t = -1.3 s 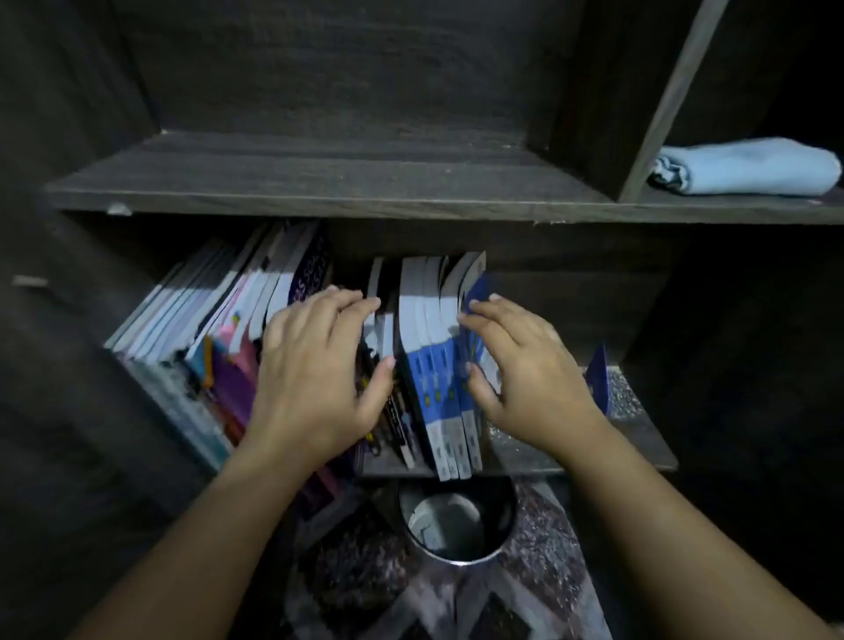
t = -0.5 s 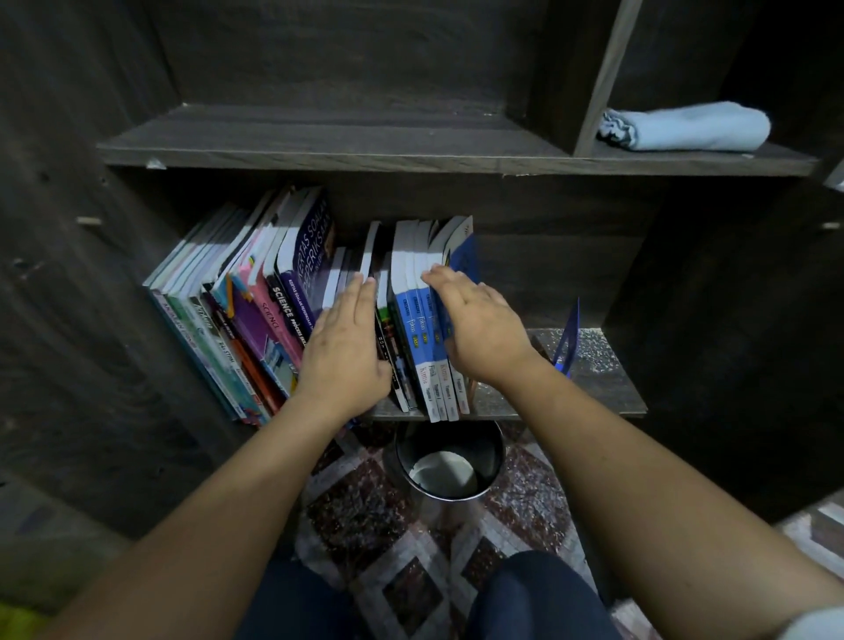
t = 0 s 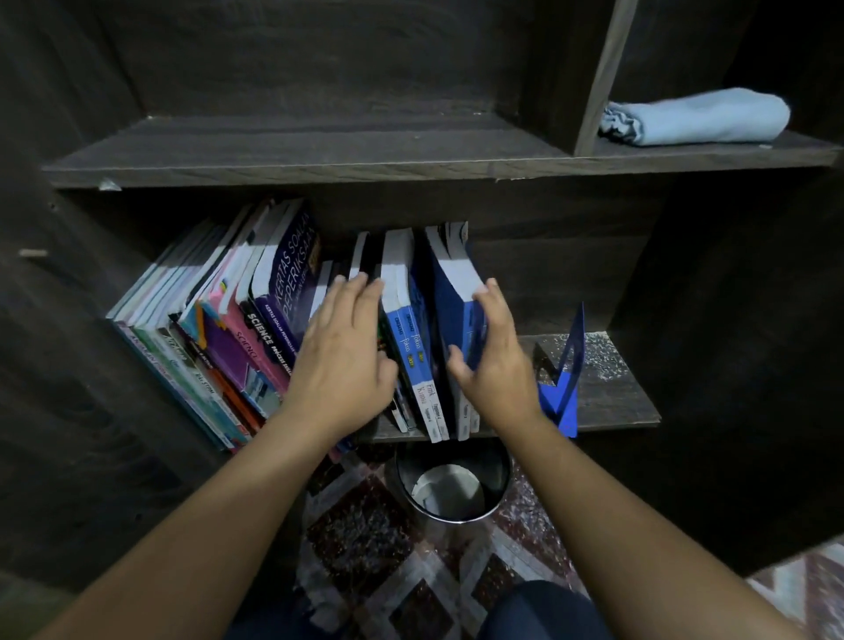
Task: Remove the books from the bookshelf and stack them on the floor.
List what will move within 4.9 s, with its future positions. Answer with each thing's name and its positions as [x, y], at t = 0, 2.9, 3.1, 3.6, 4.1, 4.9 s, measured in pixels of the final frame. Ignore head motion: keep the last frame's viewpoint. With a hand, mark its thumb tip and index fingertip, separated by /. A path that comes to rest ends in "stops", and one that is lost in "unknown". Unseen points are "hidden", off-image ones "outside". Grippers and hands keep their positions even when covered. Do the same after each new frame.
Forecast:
blue and white Fokus Biologi books: [460, 323] outside outside stops
blue and white Fokus Fizik books: [413, 337] [413, 337] [413, 337] [413, 337] [413, 337] [444, 303]
left hand: [383, 349]/[374, 273] [786, 576]/[759, 570] [731, 592]/[739, 596] [546, 458]/[535, 406] [366, 352]/[352, 279] [395, 339]/[396, 253]
right hand: [452, 349]/[477, 285] outside outside [666, 502]/[656, 472] [438, 368]/[425, 316] [439, 344]/[454, 333]

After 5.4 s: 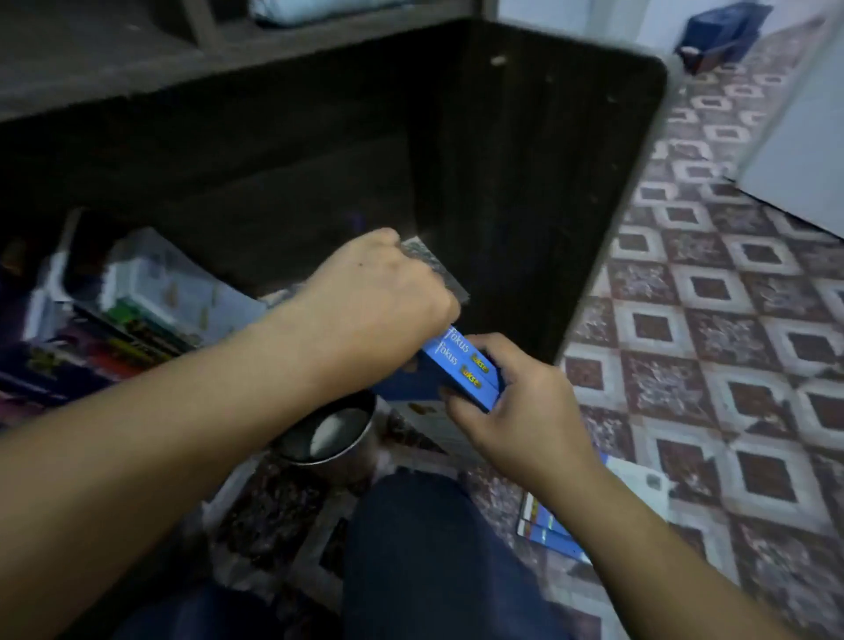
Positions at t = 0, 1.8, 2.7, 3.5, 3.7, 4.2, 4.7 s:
blue and white Fokus Fizik books: [448, 369] [605, 502] hidden hidden hidden [589, 507] [589, 507]
small SPM books with white back cover: [178, 293] [178, 293] [178, 293] [149, 288] [198, 281] [270, 296] [549, 400]
left hand: [423, 345]/[429, 322] [569, 393]/[559, 399] [71, 367]/[14, 317] [81, 340]/[39, 258] [86, 347]/[42, 267] [183, 268]/[202, 209] [509, 350]/[521, 369]
right hand: [450, 395]/[447, 343] [590, 515]/[591, 483] [180, 354]/[175, 328] [169, 329]/[150, 283] [213, 335]/[240, 288] [273, 337]/[281, 302] [542, 429]/[557, 401]

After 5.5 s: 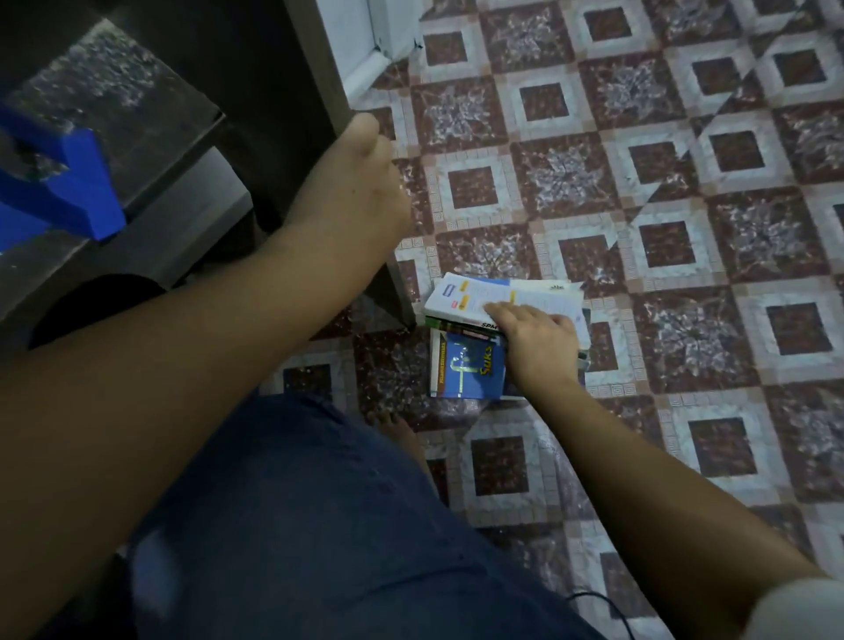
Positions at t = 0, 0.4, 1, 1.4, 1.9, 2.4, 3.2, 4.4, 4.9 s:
small SPM books with white back cover: [504, 309] [502, 319] [466, 344] stops
right hand: [514, 332]/[492, 293] [512, 369]/[485, 318] [448, 338]/[448, 306] [125, 320]/[120, 271] outside unknown

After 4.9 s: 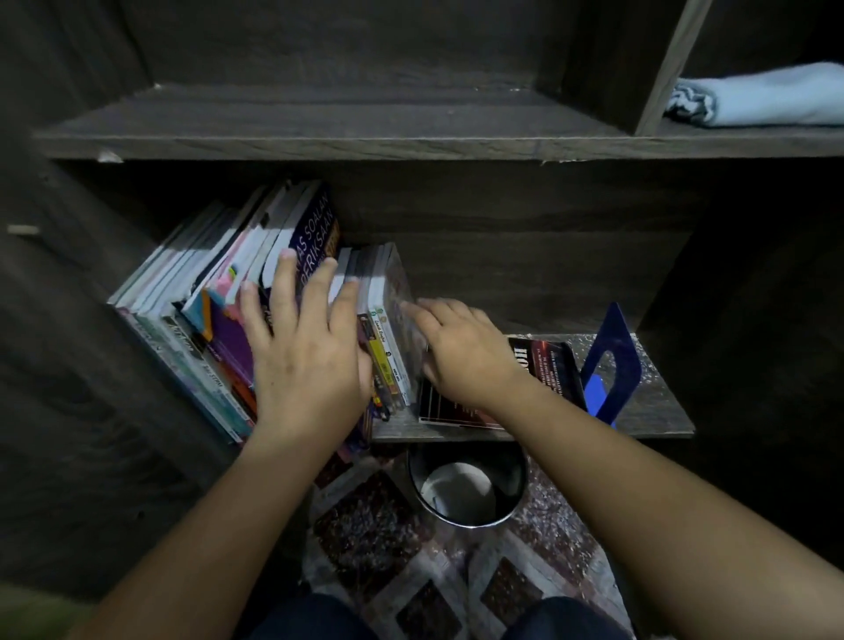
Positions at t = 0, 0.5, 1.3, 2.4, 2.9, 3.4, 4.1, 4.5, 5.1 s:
black Hot Tips book: [514, 380] [514, 380] [514, 380] [516, 400] [516, 341] [764, 617] outside outside outside
small white and green cartoon books: [394, 321] [410, 323] [487, 366] [508, 368] [498, 317] [660, 473] outside outside outside
left hand: [345, 351]/[334, 286] [338, 364]/[318, 293] [433, 425]/[440, 378] [457, 400]/[476, 379] [451, 319]/[465, 295] [630, 470]/[643, 456] outside unknown
right hand: [424, 355]/[407, 300] [434, 322]/[399, 287] [552, 396]/[539, 372] [548, 398]/[538, 373] [539, 334]/[519, 303] [690, 539]/[686, 504] outside unknown

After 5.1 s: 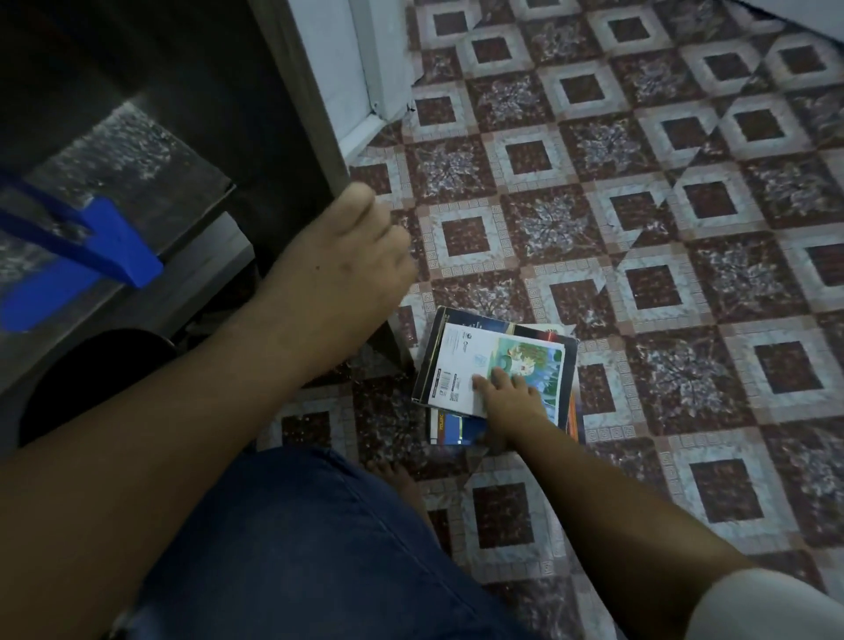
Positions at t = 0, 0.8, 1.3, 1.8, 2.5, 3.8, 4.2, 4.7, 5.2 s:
small white and green cartoon books: [497, 373] hidden hidden hidden hidden [471, 387] stops
small books with yellow and pink spines: outside outside outside outside outside [464, 413] [499, 332] [489, 351] [482, 353]
right hand: [476, 438]/[480, 367] outside outside outside outside [479, 400]/[476, 389] [525, 352]/[506, 309] [485, 423]/[479, 354] [353, 372]/[359, 348]

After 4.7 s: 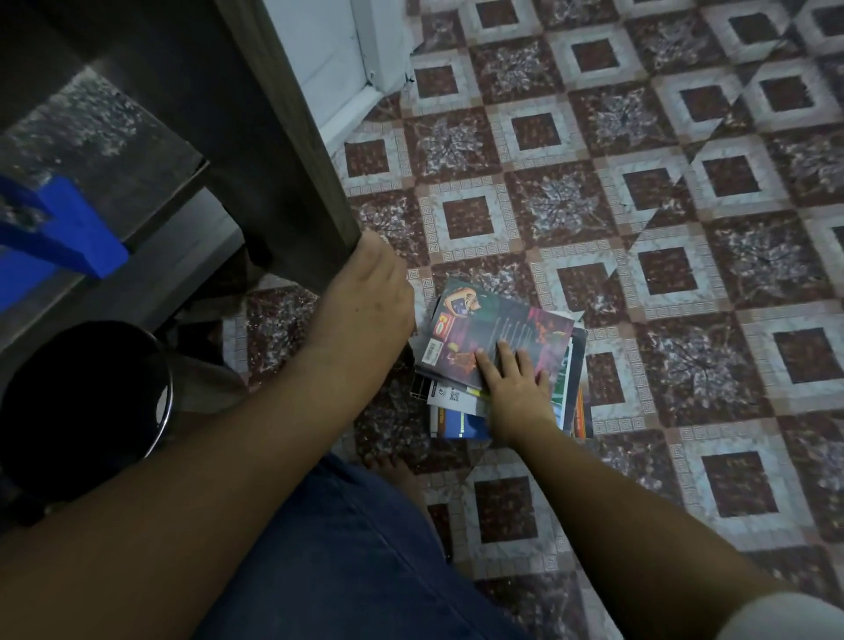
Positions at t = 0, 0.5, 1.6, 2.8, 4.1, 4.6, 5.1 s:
small purple books with red spines: hidden hidden hidden hidden [500, 367] [495, 349] [492, 336]
left hand: [400, 295]/[394, 273] [205, 343]/[192, 296] unknown
right hand: [488, 418]/[482, 345] [342, 372]/[349, 344] unknown

